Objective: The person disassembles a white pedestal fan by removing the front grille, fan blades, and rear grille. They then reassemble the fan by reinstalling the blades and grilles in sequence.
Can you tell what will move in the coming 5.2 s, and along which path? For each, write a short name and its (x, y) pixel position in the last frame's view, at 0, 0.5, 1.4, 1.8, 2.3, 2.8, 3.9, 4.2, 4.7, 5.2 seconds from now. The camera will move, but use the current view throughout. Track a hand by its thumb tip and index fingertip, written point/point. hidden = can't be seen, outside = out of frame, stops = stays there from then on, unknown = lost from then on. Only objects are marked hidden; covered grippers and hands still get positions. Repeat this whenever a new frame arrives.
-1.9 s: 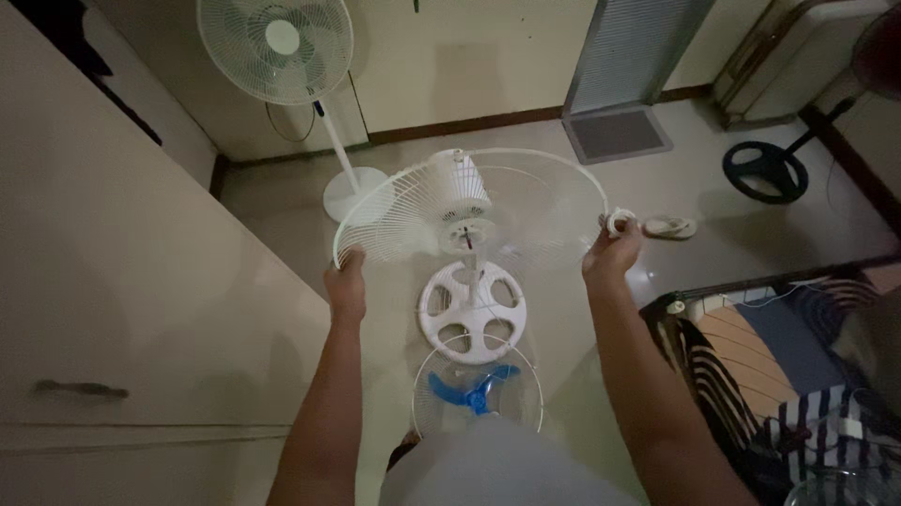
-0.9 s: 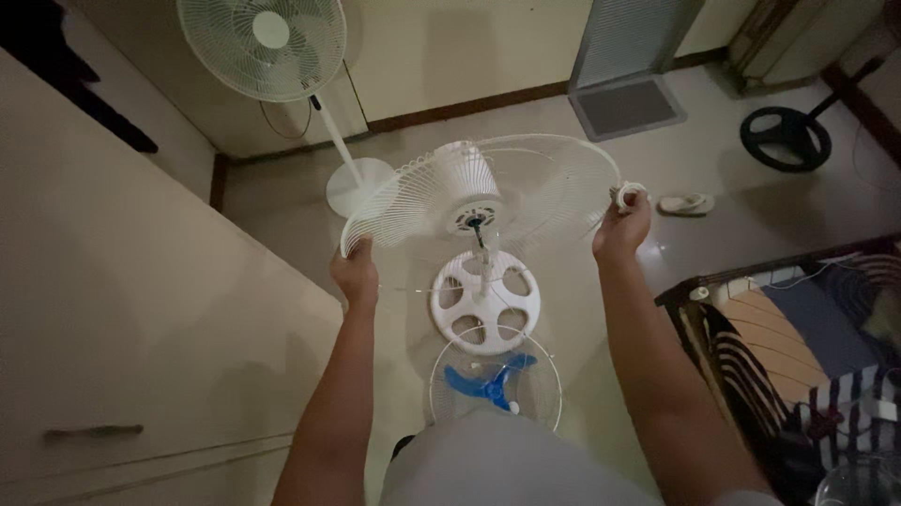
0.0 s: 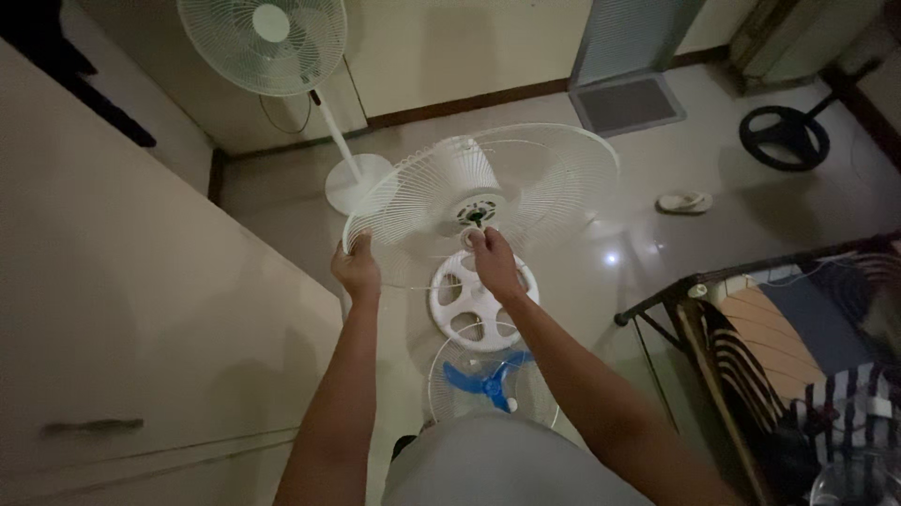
left hand: (366, 231)/(368, 232) (356, 235)/(357, 235) (364, 251)/(366, 258) (369, 248)/(363, 250) (456, 170)/(446, 145) (453, 144)/(462, 140) (467, 147)/(478, 141) (452, 130)/(457, 118) (459, 126)/(466, 123) (467, 176)/(480, 162)
right hand: (475, 233)/(476, 244) (473, 237)/(481, 252) (466, 224)/(473, 220) (472, 218)/(469, 218) (473, 215)/(468, 214) (480, 221)/(474, 219) (479, 227)/(469, 231) (481, 229)/(477, 233) (475, 226)/(468, 232) (477, 227)/(467, 230)

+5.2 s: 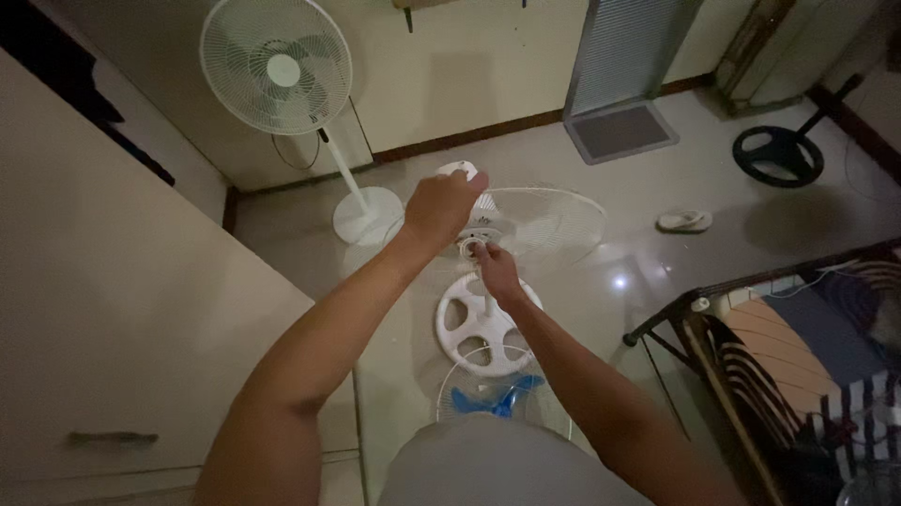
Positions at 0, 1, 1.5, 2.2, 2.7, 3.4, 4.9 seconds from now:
white grille locking ring nut: (473, 249) (468, 249) (468, 251) (471, 261) (468, 293) (475, 290) (477, 251)
left hand: (464, 195)/(476, 182) (451, 180)/(461, 165) (455, 168)/(463, 164) (467, 165)/(477, 161) (460, 166)/(467, 166) (453, 152)/(466, 139) (474, 145)/(473, 149)
right hand: (478, 245)/(469, 249) (477, 247)/(469, 253) (473, 245)/(471, 254) (470, 261)/(474, 260) (468, 286)/(471, 297) (487, 275)/(474, 285) (476, 244)/(476, 258)

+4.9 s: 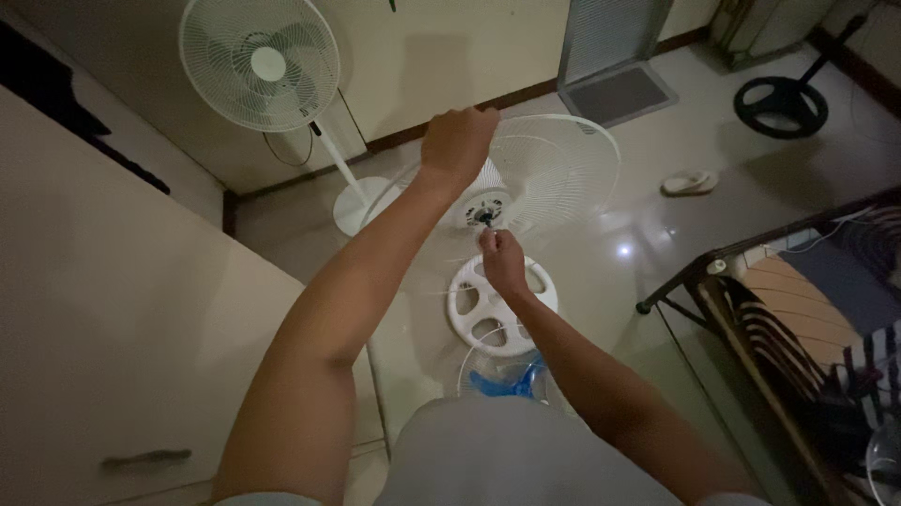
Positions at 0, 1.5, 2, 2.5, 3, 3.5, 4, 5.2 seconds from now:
white grille locking ring nut: (489, 238) (495, 221) stops
right hand: (487, 231)/(487, 244) (486, 222)/(502, 219) (481, 216)/(502, 214) (481, 218)/(502, 220) (479, 220)/(503, 212) (484, 211)/(501, 214) (485, 215)/(502, 222) (475, 221)/(497, 207)

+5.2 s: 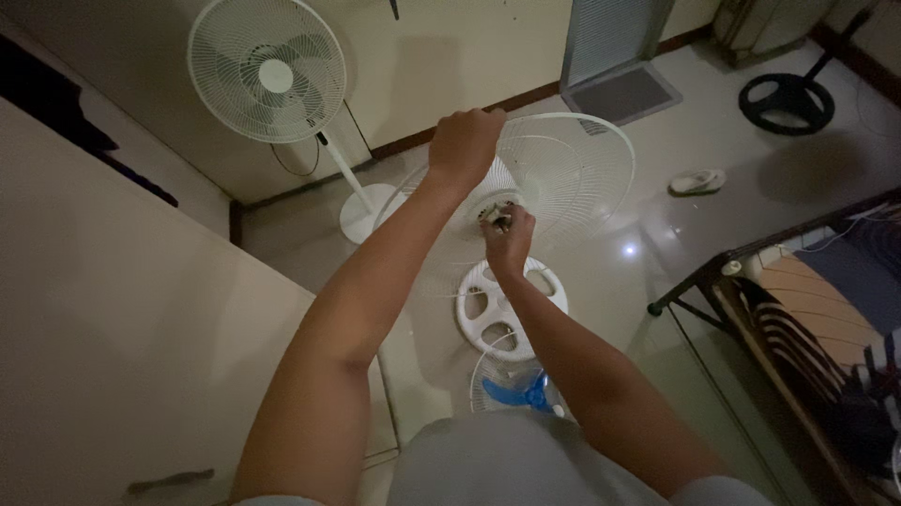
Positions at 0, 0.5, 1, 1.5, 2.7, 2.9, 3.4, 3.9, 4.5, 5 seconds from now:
right hand: (483, 223)/(504, 209) (503, 212)/(498, 226) (534, 211)/(501, 226) (530, 223)/(493, 239) (522, 211)/(517, 210) (474, 227)/(503, 202) (500, 204)/(485, 220) (475, 220)/(504, 201) (475, 214)/(502, 209) (480, 220)/(502, 220)

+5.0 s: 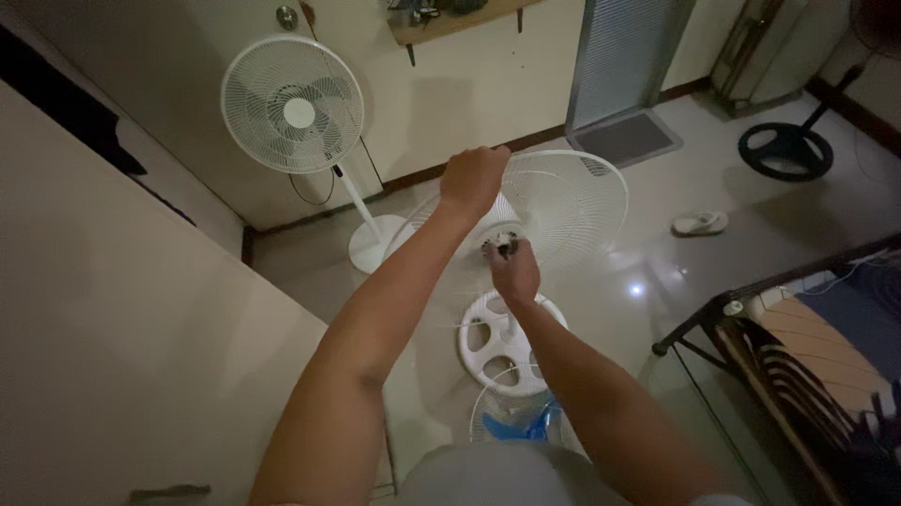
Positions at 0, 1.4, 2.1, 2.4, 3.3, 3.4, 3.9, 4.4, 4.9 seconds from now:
white rear fan grille: (505, 238) (502, 235) (502, 236) (502, 236) (500, 251) (501, 252) (504, 248) (502, 254) (481, 280)
white grille locking ring nut: (504, 245) (502, 242) (500, 244) (497, 244) (498, 255) (495, 256) (500, 253) (498, 258) (483, 280)
left hand: (494, 164)/(496, 165) (492, 160)/(491, 164) (494, 163)/(492, 168) (495, 166)/(497, 167) (415, 233)/(407, 221) (409, 241)/(408, 232) (407, 241)/(404, 229) (406, 245)/(405, 236) (429, 348)/(424, 336)
right hand: (488, 249)/(509, 250) (495, 238)/(513, 248) (489, 245)/(509, 260) (499, 238)/(500, 258) (503, 248)/(501, 264) (503, 250)/(501, 264) (506, 253)/(506, 250) (510, 250)/(501, 276) (597, 328)/(554, 319)

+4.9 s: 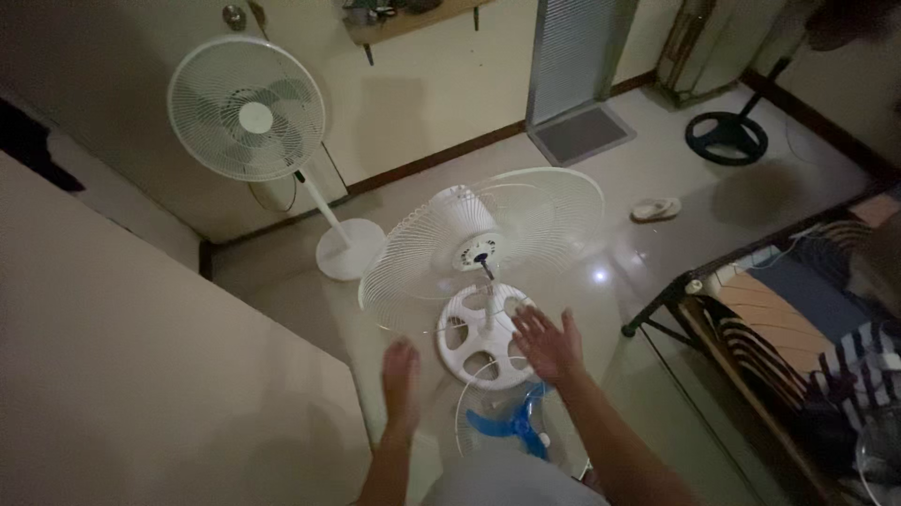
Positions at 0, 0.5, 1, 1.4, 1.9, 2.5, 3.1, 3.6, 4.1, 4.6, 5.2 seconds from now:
blue three-blade fan propeller: (517, 424) (517, 424) (517, 424) (517, 424) (494, 407) (498, 422) (493, 420) (514, 444) (503, 440) (513, 400) (515, 378)
small white blade cap: (543, 440) (543, 440) (543, 440) (543, 440) (512, 412) (519, 414) (526, 416) (599, 446) outside (539, 456) hidden
left hand: (410, 347)/(404, 337) (444, 363)/(465, 353) (428, 417)/(451, 408) (452, 429)/(467, 423) (491, 420)/(489, 422) (490, 436)/(499, 418) (489, 447)/(492, 420) (514, 458)/(505, 422) (507, 420)/(485, 393) (514, 404)/(503, 380) (505, 399)/(495, 385)
right hand: (569, 313)/(529, 309) (591, 355)/(545, 342) (579, 383)/(543, 374) (568, 407)/(547, 408) (519, 437)/(521, 434) (515, 445)/(514, 444) (525, 423)/(528, 430) (610, 417)/(588, 399) (544, 424)/(530, 432) (530, 385)/(517, 377) (512, 385)/(520, 357)

